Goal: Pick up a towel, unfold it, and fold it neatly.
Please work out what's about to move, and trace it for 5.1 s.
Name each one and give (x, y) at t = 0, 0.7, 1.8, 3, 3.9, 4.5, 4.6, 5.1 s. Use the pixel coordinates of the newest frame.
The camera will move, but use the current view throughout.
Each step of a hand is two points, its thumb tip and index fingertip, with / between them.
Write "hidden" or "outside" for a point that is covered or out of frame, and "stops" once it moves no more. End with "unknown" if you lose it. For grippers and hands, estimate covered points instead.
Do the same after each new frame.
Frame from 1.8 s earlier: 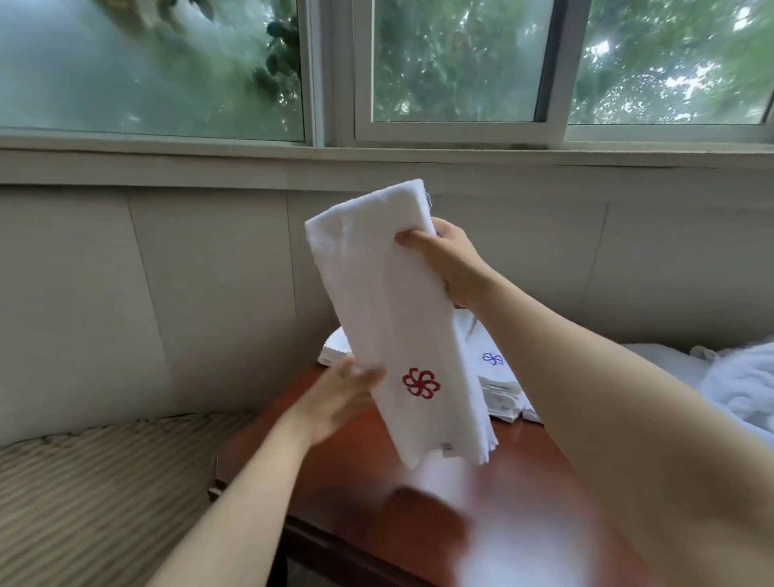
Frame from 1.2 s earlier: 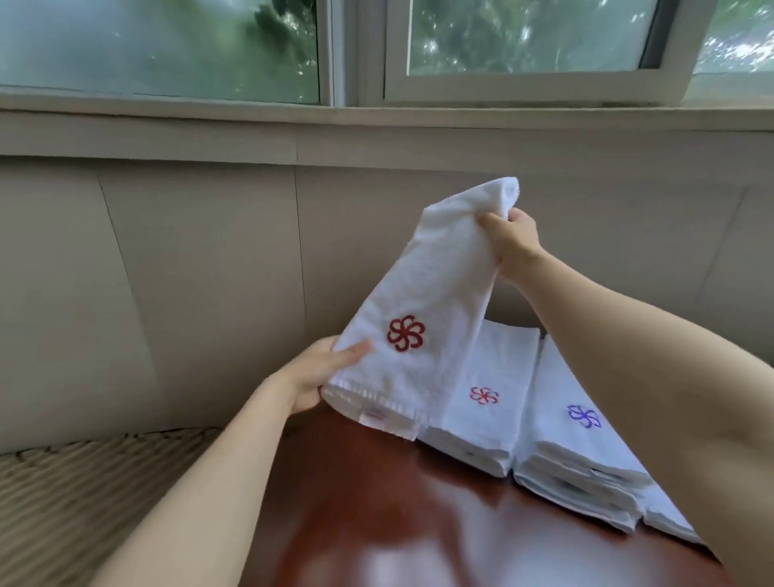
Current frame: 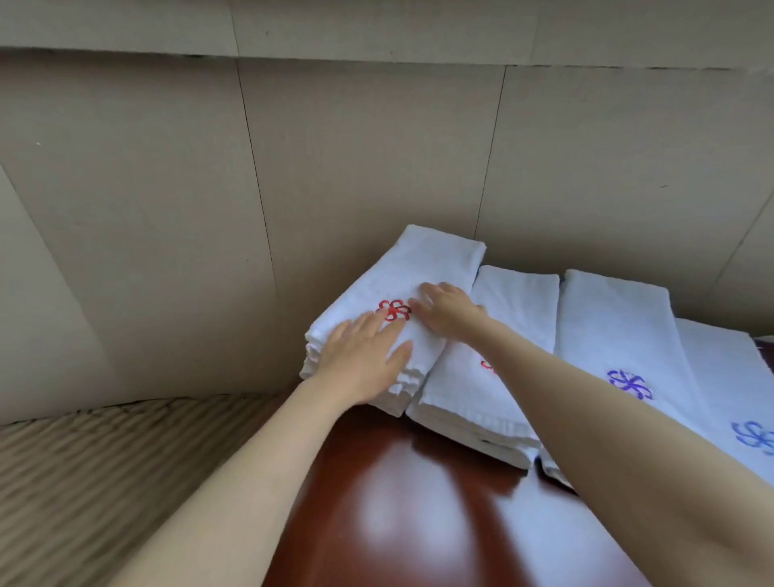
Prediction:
left hand: (408, 341)/(405, 312) outside outside outside outside outside outside outside/(488, 582)
right hand: (413, 300)/(421, 299) outside outside outside outside outside outside outside

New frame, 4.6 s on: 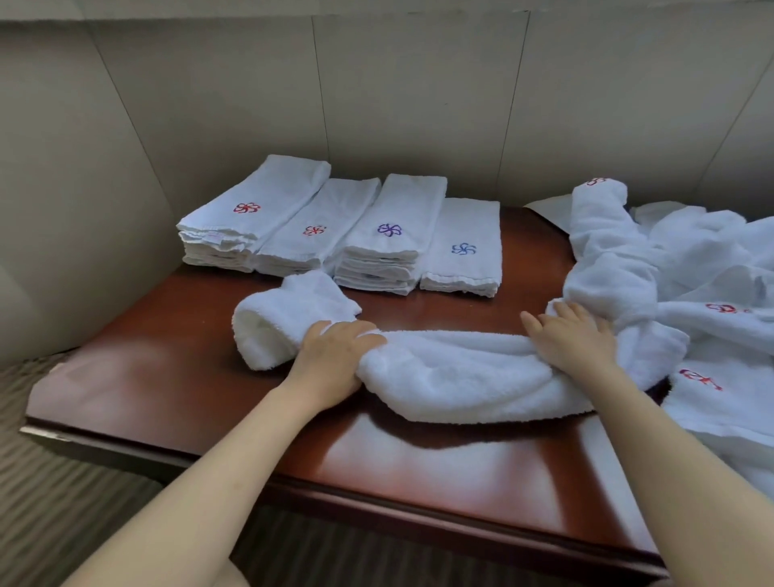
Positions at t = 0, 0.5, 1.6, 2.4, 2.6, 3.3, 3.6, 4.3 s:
white towel with purple flower: (447, 375) (447, 385) (327, 398) (320, 403) (315, 407) (322, 360) (349, 375) (354, 327)
left hand: (362, 365)/(380, 343) (267, 332)/(255, 299) (137, 346)/(101, 330) (55, 368)/(64, 357) (65, 346)/(62, 335) (203, 348)/(200, 339) (332, 406)/(338, 362) (336, 333)/(356, 317)
right hand: (530, 318)/(535, 321) (345, 364)/(350, 334) (215, 361)/(213, 339) (215, 380)/(239, 348) (215, 373)/(238, 368) (239, 337)/(252, 349) (399, 423)/(409, 382) (471, 340)/(470, 321)

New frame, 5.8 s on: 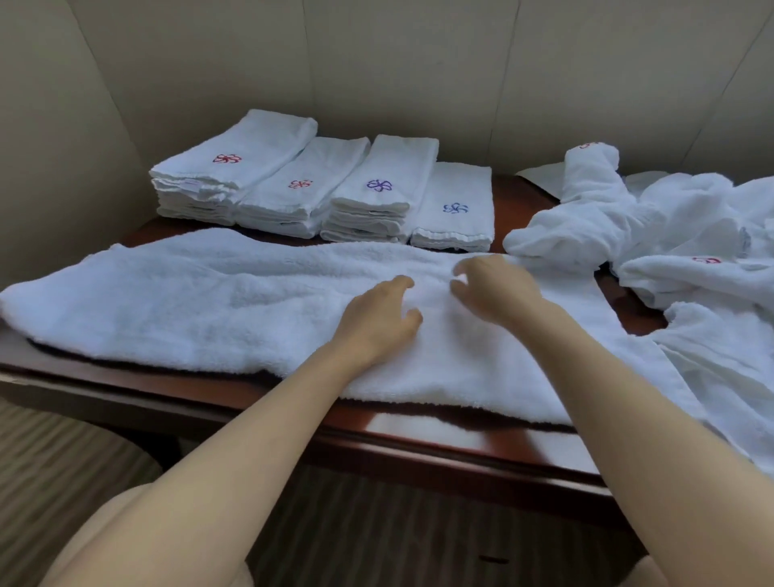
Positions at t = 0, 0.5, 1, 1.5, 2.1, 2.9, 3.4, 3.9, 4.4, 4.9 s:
white towel with purple flower: (357, 317) (371, 327) (328, 318) (303, 310) (294, 288) (306, 295) (288, 310) (327, 316) stops
left hand: (407, 302)/(404, 275) (158, 299)/(128, 283) outside outside outside outside outside outside (183, 290)/(178, 263) (385, 298)/(383, 264)
right hand: (453, 278)/(453, 278) (148, 377)/(158, 330) (106, 287)/(120, 299) (118, 236)/(126, 252) (120, 222)/(103, 212) (127, 252)/(121, 255) (113, 213)/(95, 204) (97, 229)/(72, 203) (234, 305)/(238, 282) (486, 304)/(482, 297)

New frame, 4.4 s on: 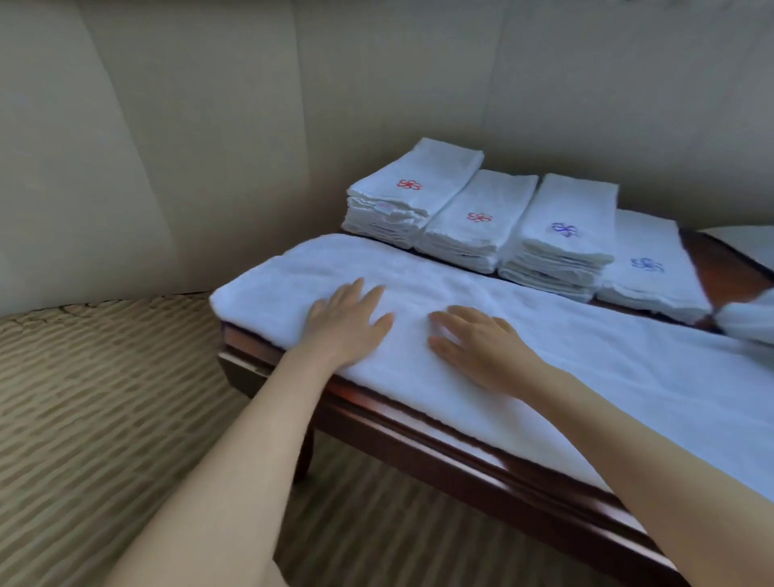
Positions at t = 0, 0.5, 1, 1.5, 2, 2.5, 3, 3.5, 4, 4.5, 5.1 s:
white towel with purple flower: (508, 357) (508, 357) (508, 357) (487, 372) (501, 362) (485, 367) (481, 363) (503, 368) (511, 361) (492, 348) (456, 350)
left hand: (386, 312)/(375, 283) (606, 361)/(594, 321) (725, 413)/(695, 399) (735, 417)/(710, 405) (632, 340)/(663, 301) (665, 439)/(673, 423) (634, 456)/(633, 422) (380, 325)/(352, 288) (387, 301)/(362, 277) (336, 264)/(319, 251) (325, 245)/(319, 243)
right hand: (439, 337)/(434, 312) (723, 391)/(701, 377) outside (767, 359)/(762, 356) outside outside outside (506, 348)/(500, 318) (482, 339)/(482, 312) (394, 283)/(403, 282) (377, 263)/(389, 264)

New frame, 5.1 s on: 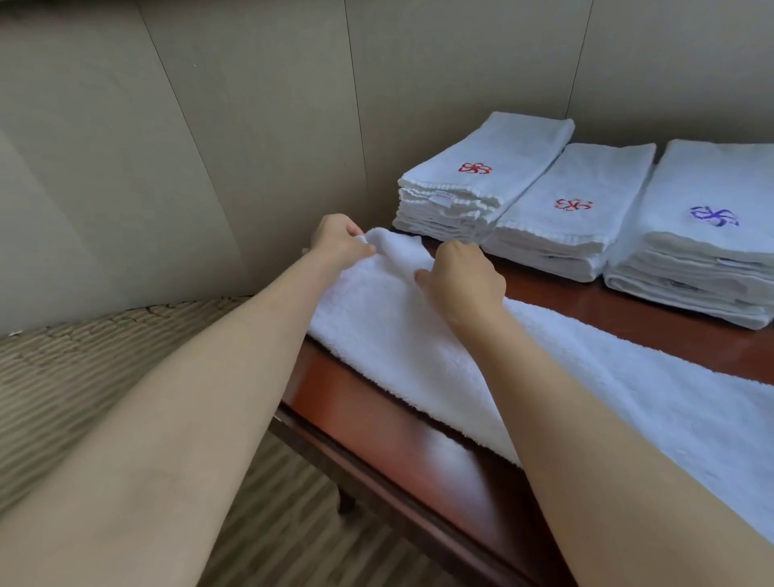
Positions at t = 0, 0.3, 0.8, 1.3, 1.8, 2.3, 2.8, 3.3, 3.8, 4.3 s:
white towel with purple flower: (538, 375) (535, 375) (555, 375) (579, 392) (570, 387) (557, 376) (618, 411) (697, 459) (710, 478) (698, 431)
left hand: (372, 247)/(364, 245) (360, 216)/(357, 220) (355, 258)/(327, 207) (297, 276)/(296, 283) (265, 292)/(276, 277) (372, 264)/(372, 243) (438, 333)/(439, 314) (440, 417)/(474, 411) (553, 490)/(537, 450) (578, 409)/(577, 401)
right hand: (433, 269)/(449, 272) (407, 265)/(394, 264) (371, 337)/(357, 317) (382, 346)/(375, 337) (358, 366)/(367, 364) (387, 317)/(390, 309) (474, 407)/(473, 363) (658, 457)/(639, 444) (627, 501)/(612, 486) (693, 469)/(668, 446)

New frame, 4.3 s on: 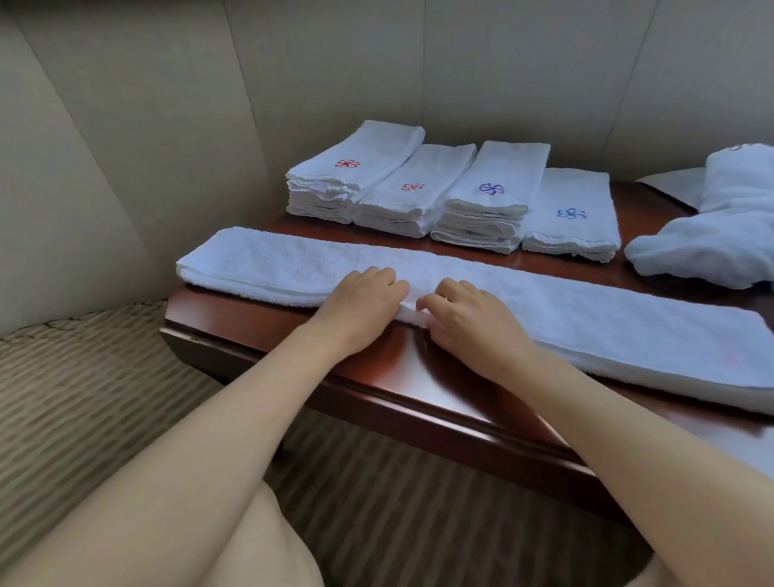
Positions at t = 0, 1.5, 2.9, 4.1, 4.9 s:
white towel with purple flower: (447, 300) (465, 300) (427, 296) (396, 295) (443, 302)
left hand: (392, 302)/(392, 299) (591, 359)/(598, 358) (226, 294)/(233, 310) (186, 270)/(173, 272) (195, 214)/(175, 200)
right hand: (439, 316)/(436, 313) (669, 378)/(656, 377) (319, 292)/(316, 296) (288, 319)/(288, 326) (356, 295)/(382, 270)

